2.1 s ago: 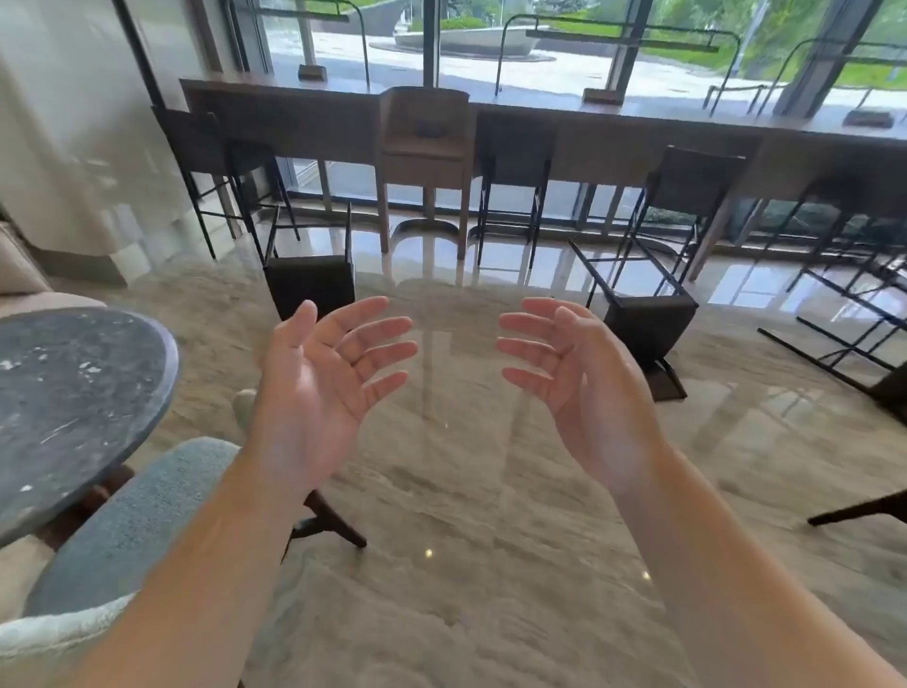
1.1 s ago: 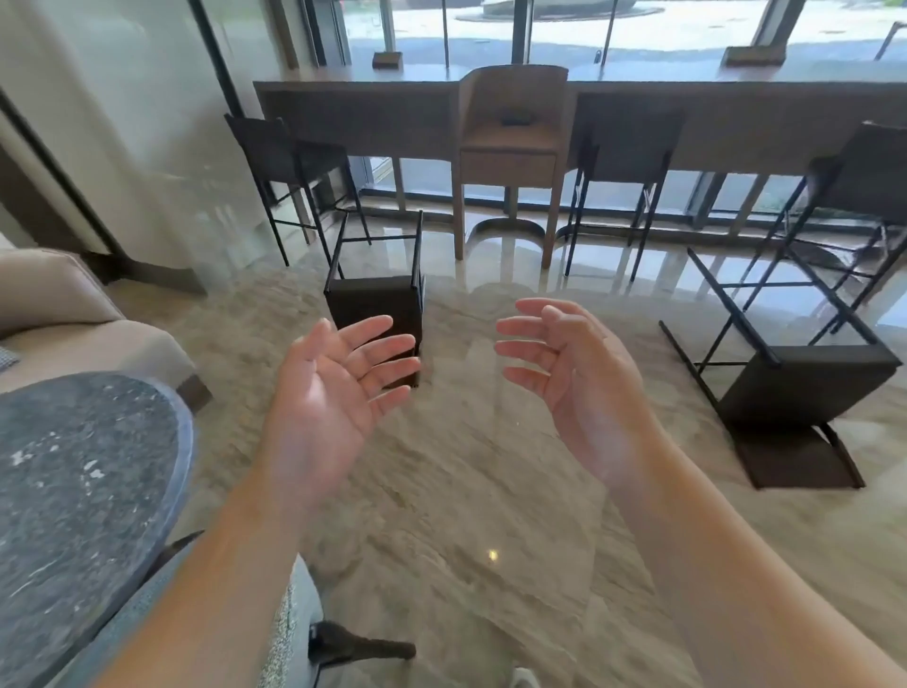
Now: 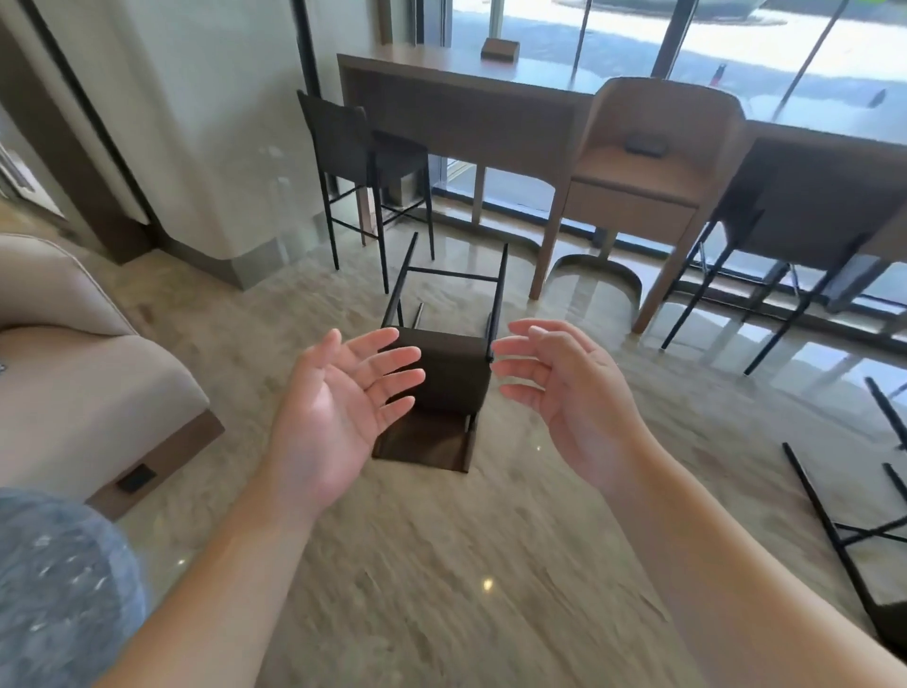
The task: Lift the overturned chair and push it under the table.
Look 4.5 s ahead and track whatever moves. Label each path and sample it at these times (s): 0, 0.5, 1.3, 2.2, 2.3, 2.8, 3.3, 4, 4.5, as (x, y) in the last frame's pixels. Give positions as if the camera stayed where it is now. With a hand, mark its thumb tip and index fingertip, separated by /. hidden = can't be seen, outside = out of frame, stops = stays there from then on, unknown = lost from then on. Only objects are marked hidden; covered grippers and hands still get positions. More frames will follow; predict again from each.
dark brown bar chair with black legs: (439, 362) (439, 362) (439, 362) (439, 362) (439, 362) (432, 396) (432, 397) (433, 384) (434, 318)
left hand: (343, 332)/(402, 336) (369, 255)/(399, 263) (414, 272)/(413, 261) (414, 446)/(415, 431) (415, 453)/(417, 437) (410, 466)/(421, 447) (399, 462)/(418, 441) (400, 444)/(419, 432) (401, 360)/(419, 362)
right hand: (529, 336)/(507, 330) (470, 260)/(457, 257) (439, 264)/(440, 257) (434, 449)/(436, 439) (434, 456)/(436, 446) (436, 473)/(436, 452) (435, 471)/(431, 448) (439, 452)/(432, 437) (448, 377)/(439, 360)

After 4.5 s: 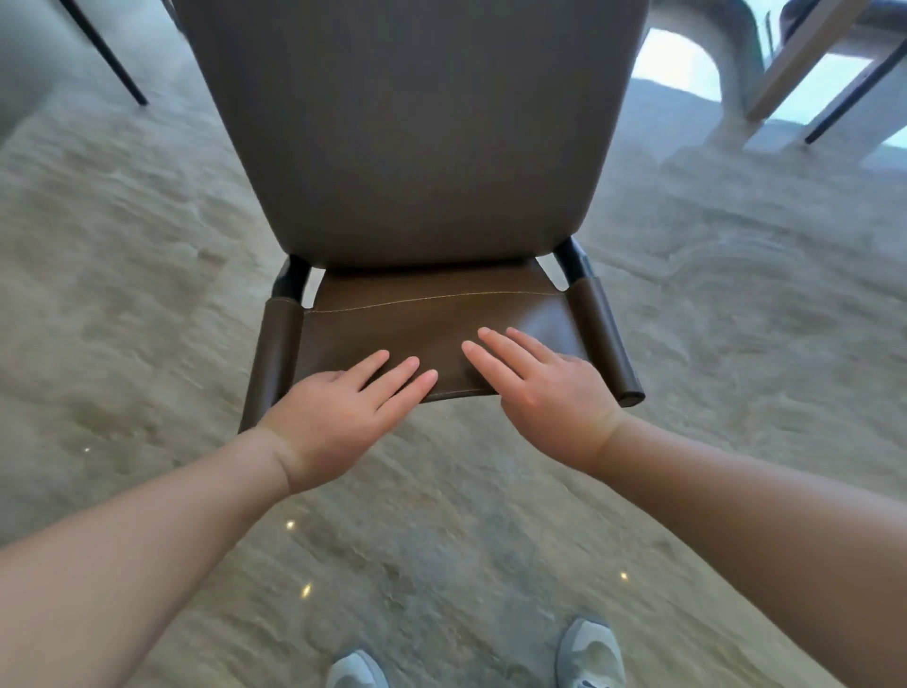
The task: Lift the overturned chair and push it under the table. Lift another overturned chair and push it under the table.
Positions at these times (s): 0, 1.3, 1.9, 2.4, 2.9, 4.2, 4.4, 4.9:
dark brown bar chair with black legs: (428, 199) outside outside outside outside outside stops
left hand: (356, 395)/(416, 372) outside outside outside outside unknown
right hand: (521, 393)/(480, 348) outside outside outside outside unknown

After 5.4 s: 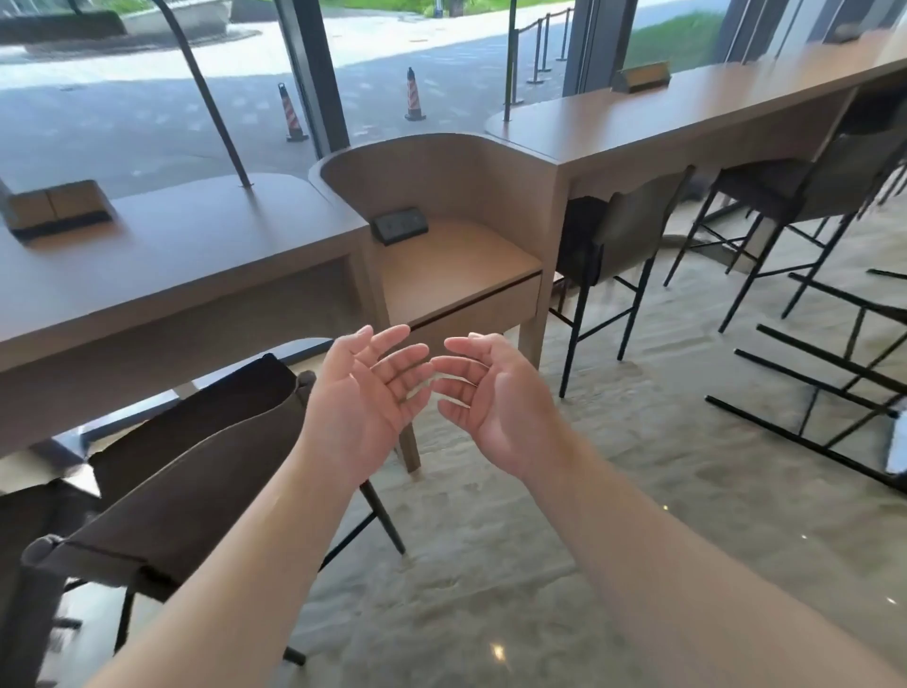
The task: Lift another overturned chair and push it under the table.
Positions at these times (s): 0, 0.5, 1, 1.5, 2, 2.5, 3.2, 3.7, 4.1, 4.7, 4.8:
left hand: (372, 332)/(409, 333) (772, 314)/(789, 322) outside outside outside outside outside outside outside outside outside
right hand: (466, 341)/(442, 346) (885, 347)/(843, 344) outside outside outside outside outside outside outside outside outside

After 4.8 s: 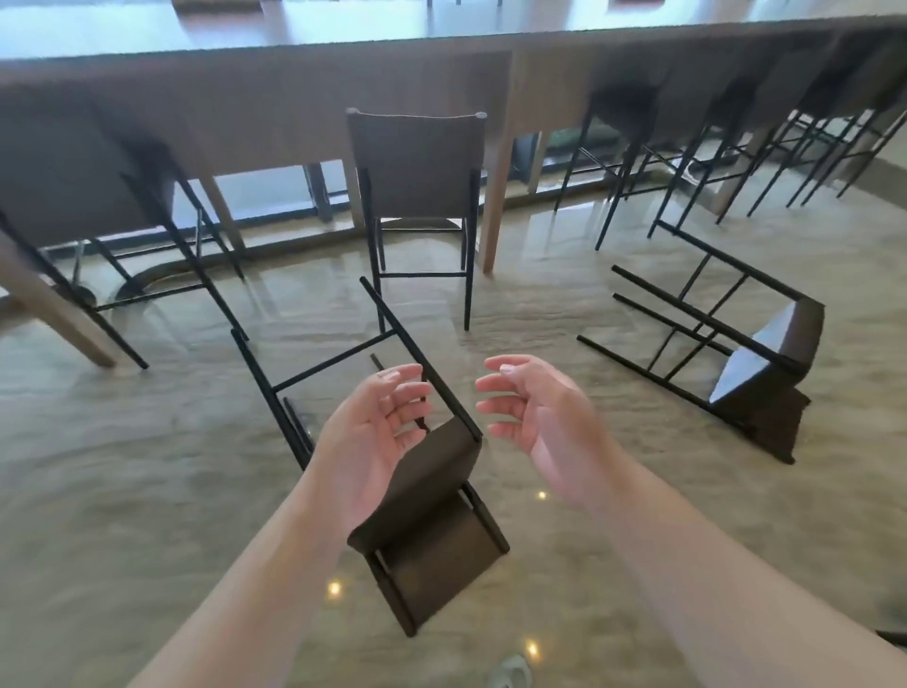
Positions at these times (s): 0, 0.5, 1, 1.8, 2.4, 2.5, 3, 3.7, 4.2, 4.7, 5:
dark brown bar chair with black legs: (411, 482) (411, 482) (411, 482) (403, 494) (400, 493) (400, 493) (394, 474) (341, 361) (289, 262) (269, 221) (262, 204)
left hand: (396, 378)/(422, 368) (397, 433)/(411, 424) (446, 527)/(448, 523) (461, 596)/(448, 564) (439, 607)/(442, 567) (440, 605)/(444, 567) (423, 596)/(440, 558) (342, 454)/(360, 423) (284, 310)/(293, 272) (267, 237)/(259, 202) (251, 206)/(245, 175)
right hand: (504, 372)/(485, 364) (469, 413)/(459, 408) (472, 505)/(470, 501) (487, 575)/(471, 553) (484, 567)/(464, 553) (484, 567)/(462, 554) (480, 547)/(457, 532) (429, 410)/(408, 396) (353, 281)/(343, 258) (309, 222)/(307, 201) (291, 190)/(284, 172)

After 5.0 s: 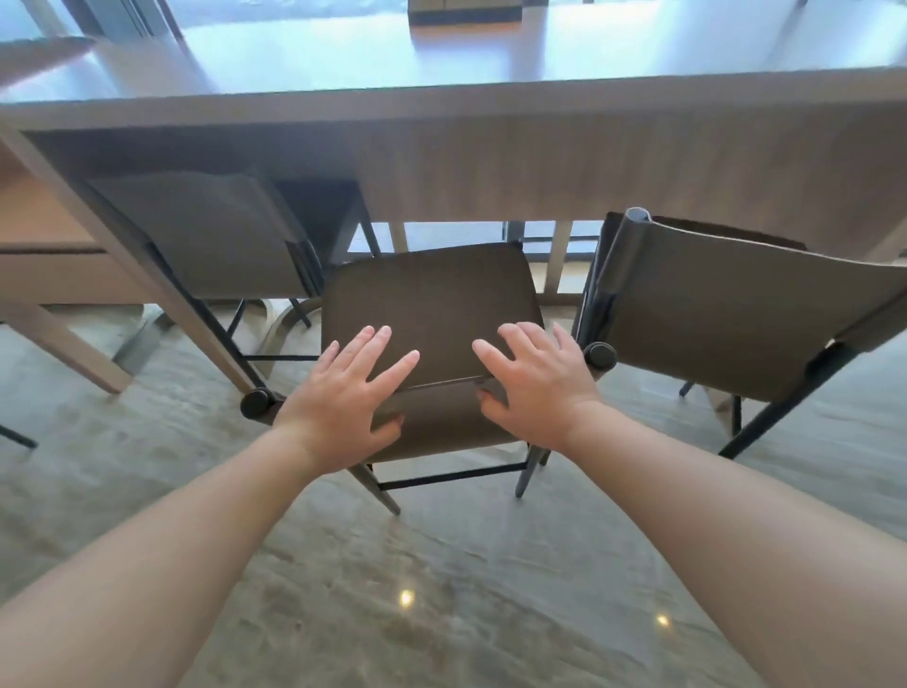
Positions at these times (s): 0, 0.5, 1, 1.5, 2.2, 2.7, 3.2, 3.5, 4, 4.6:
dark brown bar chair with black legs: (432, 348) (431, 316) (423, 304) (418, 302) (409, 276) (398, 265) (400, 258) (413, 250) (426, 245) (426, 267)
left hand: (400, 416)/(409, 349) (397, 346)/(405, 292) (379, 316)/(394, 267) (341, 284)/(324, 285) (321, 231)/(331, 202) (297, 220)/(314, 181) (306, 202)/(317, 166) (330, 196)/(339, 159) (348, 186)/(354, 151) (343, 218)/(347, 190)
right hand: (484, 392)/(482, 345) (463, 323)/(460, 277) (465, 295)/(463, 256) (465, 276)/(471, 261) (435, 227)/(441, 208) (401, 222)/(408, 205) (403, 197)/(410, 180) (429, 186)/(434, 165) (450, 174)/(456, 153) (447, 218)/(457, 199)

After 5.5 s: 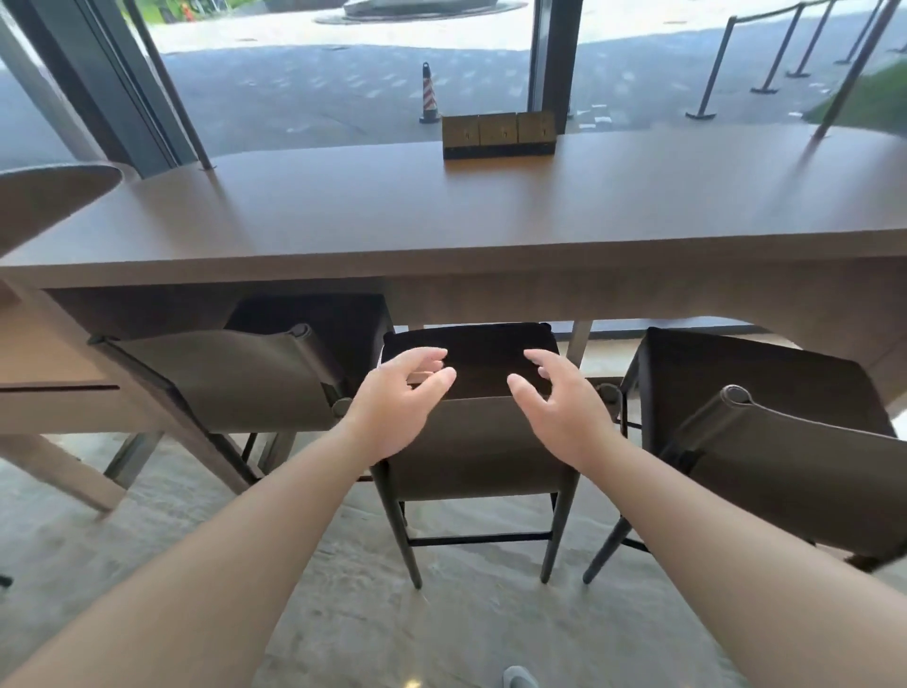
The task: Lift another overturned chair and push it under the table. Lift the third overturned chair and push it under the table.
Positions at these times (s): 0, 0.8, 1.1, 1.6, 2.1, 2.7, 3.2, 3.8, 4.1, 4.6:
left hand: (447, 370)/(448, 352) (661, 433)/(697, 423) outside unknown
right hand: (513, 377)/(523, 350) outside/(879, 454) unknown

